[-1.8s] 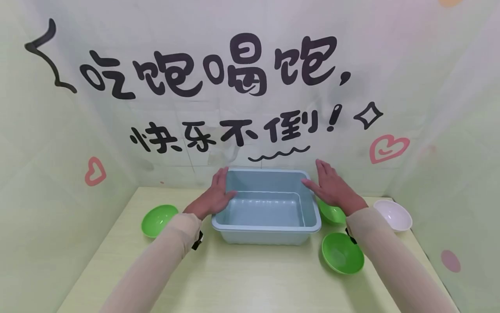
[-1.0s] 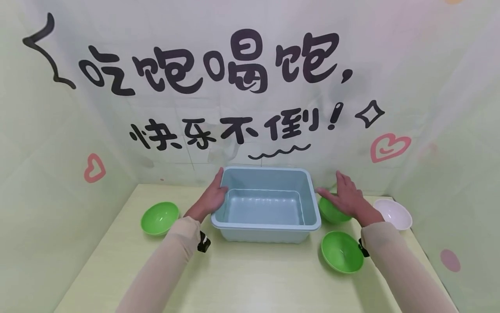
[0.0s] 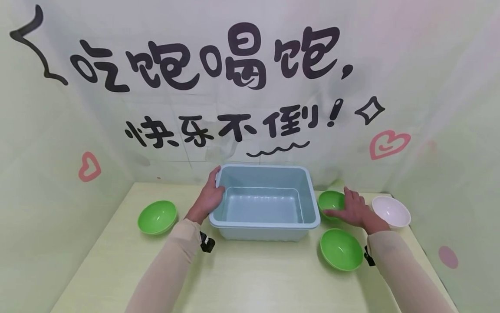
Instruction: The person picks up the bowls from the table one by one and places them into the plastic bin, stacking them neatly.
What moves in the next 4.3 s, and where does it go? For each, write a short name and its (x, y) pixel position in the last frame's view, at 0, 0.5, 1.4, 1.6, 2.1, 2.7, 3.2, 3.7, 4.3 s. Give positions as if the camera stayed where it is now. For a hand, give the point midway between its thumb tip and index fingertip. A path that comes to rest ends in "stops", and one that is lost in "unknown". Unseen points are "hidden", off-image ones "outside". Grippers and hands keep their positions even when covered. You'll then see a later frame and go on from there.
green plastic bowl: (333, 205) (333, 205) (333, 204) (333, 204) (334, 205) (335, 204) (338, 201) (339, 194) (340, 186)
right hand: (328, 200) (329, 204) (329, 207) (329, 206) (330, 206) (332, 205) (334, 202) (334, 195) (336, 186)

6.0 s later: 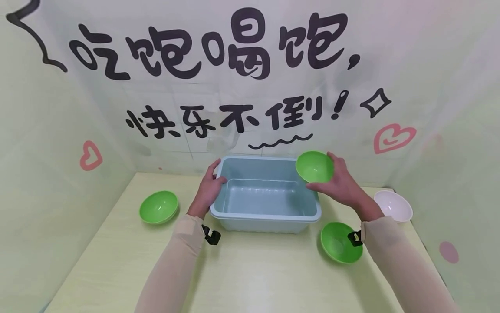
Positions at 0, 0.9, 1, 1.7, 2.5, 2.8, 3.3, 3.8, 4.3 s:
green plastic bowl: (315, 168) (291, 173) (288, 174) (276, 181) (268, 183) (266, 182) (264, 183) (264, 186) (266, 189)
right hand: (312, 167) (288, 174) (285, 175) (273, 181) (265, 183) (263, 182) (260, 182) (261, 185) (263, 189)

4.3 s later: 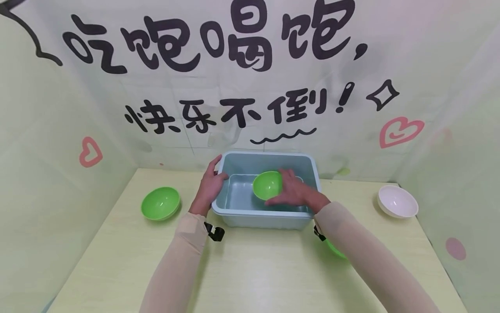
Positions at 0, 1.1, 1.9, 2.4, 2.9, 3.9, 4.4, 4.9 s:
green plastic bowl: (269, 186) (267, 190) (270, 196) stops
right hand: (265, 185) (264, 190) (269, 196) (273, 196) (270, 193) (269, 176) (275, 169) (287, 166)

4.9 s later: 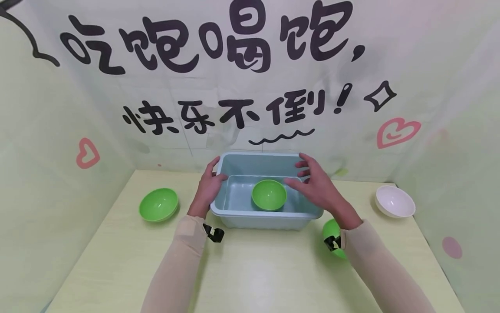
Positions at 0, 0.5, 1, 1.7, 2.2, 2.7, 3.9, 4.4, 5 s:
green plastic bowl: (338, 239) (338, 239) (338, 239) (338, 239) (342, 237) (341, 236) (344, 230) (350, 219) (357, 202)
right hand: (286, 166) (314, 176) (329, 190) (334, 216) (330, 230) (330, 233) (333, 230) (339, 219) (346, 201)

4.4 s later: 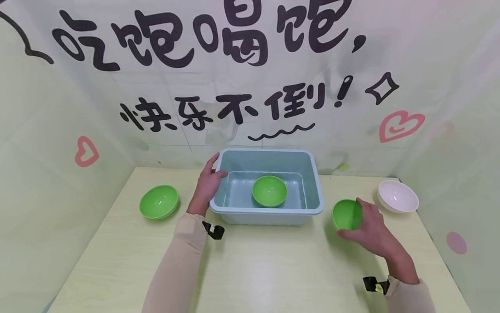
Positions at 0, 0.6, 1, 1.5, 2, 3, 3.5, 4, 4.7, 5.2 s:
green plastic bowl: (348, 217) (355, 199) (352, 190) (337, 177) (326, 174) (297, 172) (276, 173) (270, 173) (268, 177) (268, 179)
right hand: (341, 215) (347, 197) (343, 187) (329, 176) (319, 172) (289, 170) (269, 171) (262, 171) (261, 174) (261, 177)

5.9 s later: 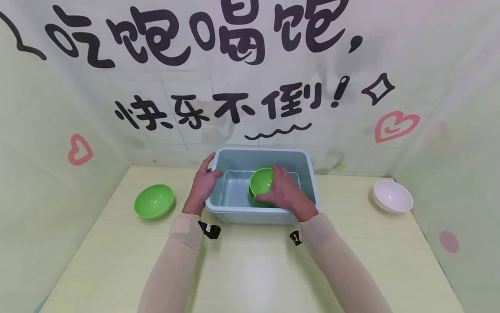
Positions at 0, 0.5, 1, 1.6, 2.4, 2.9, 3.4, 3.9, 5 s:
green plastic bowl: (264, 183) (264, 186) (265, 190) (266, 192) stops
right hand: (256, 181) (256, 185) (257, 186) (258, 190) (258, 186) (258, 174) (261, 169) (284, 165) (347, 178)

